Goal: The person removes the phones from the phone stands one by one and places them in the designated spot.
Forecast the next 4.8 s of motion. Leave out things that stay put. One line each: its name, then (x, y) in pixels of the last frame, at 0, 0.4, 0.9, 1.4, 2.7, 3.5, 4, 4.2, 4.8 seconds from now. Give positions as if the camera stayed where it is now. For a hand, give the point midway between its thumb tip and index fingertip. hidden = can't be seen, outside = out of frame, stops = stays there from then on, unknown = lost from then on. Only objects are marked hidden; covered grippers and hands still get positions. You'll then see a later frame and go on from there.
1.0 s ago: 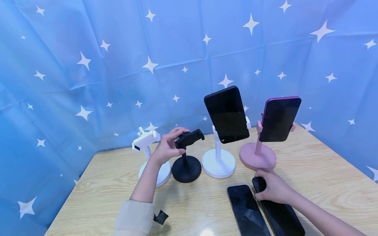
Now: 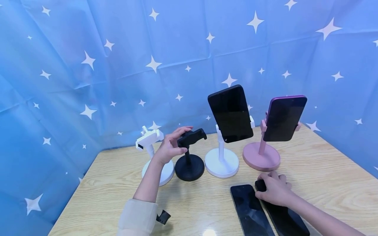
left hand: (194, 140) (192, 139) (193, 137) (192, 136) (223, 146) (225, 125) (224, 127) (224, 128) (227, 130)
right hand: (262, 187) (262, 188) (263, 188) (263, 182) (259, 133) (253, 117) (254, 121) (256, 123) (263, 129)

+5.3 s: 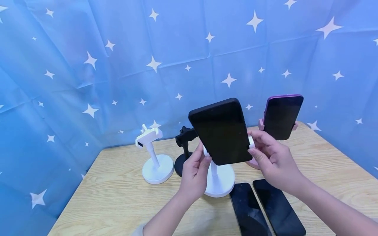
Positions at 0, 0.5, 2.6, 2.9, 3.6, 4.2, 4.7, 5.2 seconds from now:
white phone stand: (215, 170) (207, 186) (203, 190) stops
large black smartphone: (221, 132) (211, 149) (208, 153) (207, 152) (204, 154) stops
left hand: (214, 144) (205, 162) (205, 159) (211, 163) (210, 166) (207, 171) (209, 168) (207, 173)
right hand: (251, 142) (241, 157) (227, 138) (202, 145) (191, 140) stops

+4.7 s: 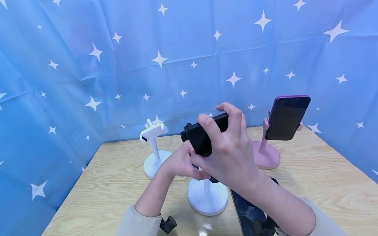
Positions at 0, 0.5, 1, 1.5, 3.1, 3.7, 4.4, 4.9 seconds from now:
white phone stand: (207, 186) (207, 187) (207, 187) (205, 187) (202, 186) (208, 184) (214, 172) (222, 163)
large black smartphone: (213, 147) (214, 148) (216, 150) (214, 151) hidden (235, 165) (276, 194) (305, 211)
left hand: (216, 165) (213, 170) (216, 169) (215, 165) (219, 166) (222, 161) (229, 149) (239, 138)

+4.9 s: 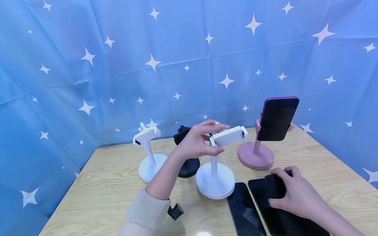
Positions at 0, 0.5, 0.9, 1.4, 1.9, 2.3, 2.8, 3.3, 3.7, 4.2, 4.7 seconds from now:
white phone stand: (214, 165) (219, 155) (219, 153) (218, 152) (219, 151) (218, 151) (218, 150) stops
large black smartphone: (297, 210) (308, 208) (309, 208) (307, 206) (303, 204) stops
left hand: (231, 139) (238, 131) (242, 130) (241, 126) (239, 124) (237, 124) (236, 124) (234, 124) (232, 123) (230, 125) (224, 131)
right hand: (274, 185) (286, 185) (287, 185) (286, 182) (283, 181) stops

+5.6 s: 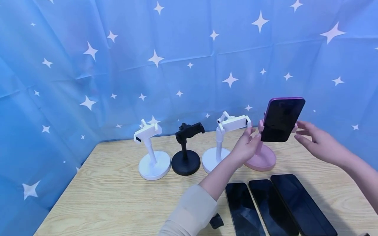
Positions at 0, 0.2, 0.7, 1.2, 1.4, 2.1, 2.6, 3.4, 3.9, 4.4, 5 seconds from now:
pink phone stand: (259, 146) (259, 146) (262, 147) (263, 150) (262, 151) (252, 168) (239, 176) (206, 188) (204, 193) (204, 196) (202, 196)
purple smartphone: (282, 120) (282, 120) (285, 122) (285, 126) (285, 126) (270, 135) (258, 142) (220, 158) (218, 166) (216, 171) (215, 171)
left hand: (261, 128) (265, 123) (269, 125) (270, 129) (268, 129) (252, 138) (239, 147) (206, 162) (202, 171) (201, 175) (213, 172)
right hand: (299, 128) (296, 125) (299, 131) (299, 135) (299, 135) (288, 145) (277, 153) (238, 167) (236, 175) (235, 175) (236, 169)

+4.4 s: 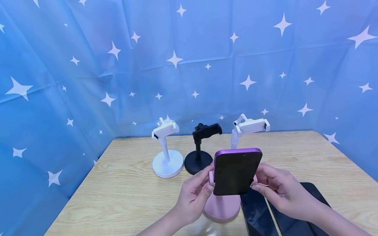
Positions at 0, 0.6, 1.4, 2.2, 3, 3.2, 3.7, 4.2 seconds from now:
pink phone stand: (221, 197) (220, 197) (216, 197) (214, 196) (212, 194) (212, 194) (217, 192) (219, 190)
purple smartphone: (236, 172) (236, 172) (232, 172) (231, 172) (235, 175) (235, 176) (257, 179) (279, 182)
left hand: (220, 175) (232, 173) (225, 181) (225, 184) (227, 178) (228, 177) (231, 176) (231, 171)
right hand: (254, 178) (254, 172) (224, 157) (223, 158) (231, 167) (229, 162) unknown

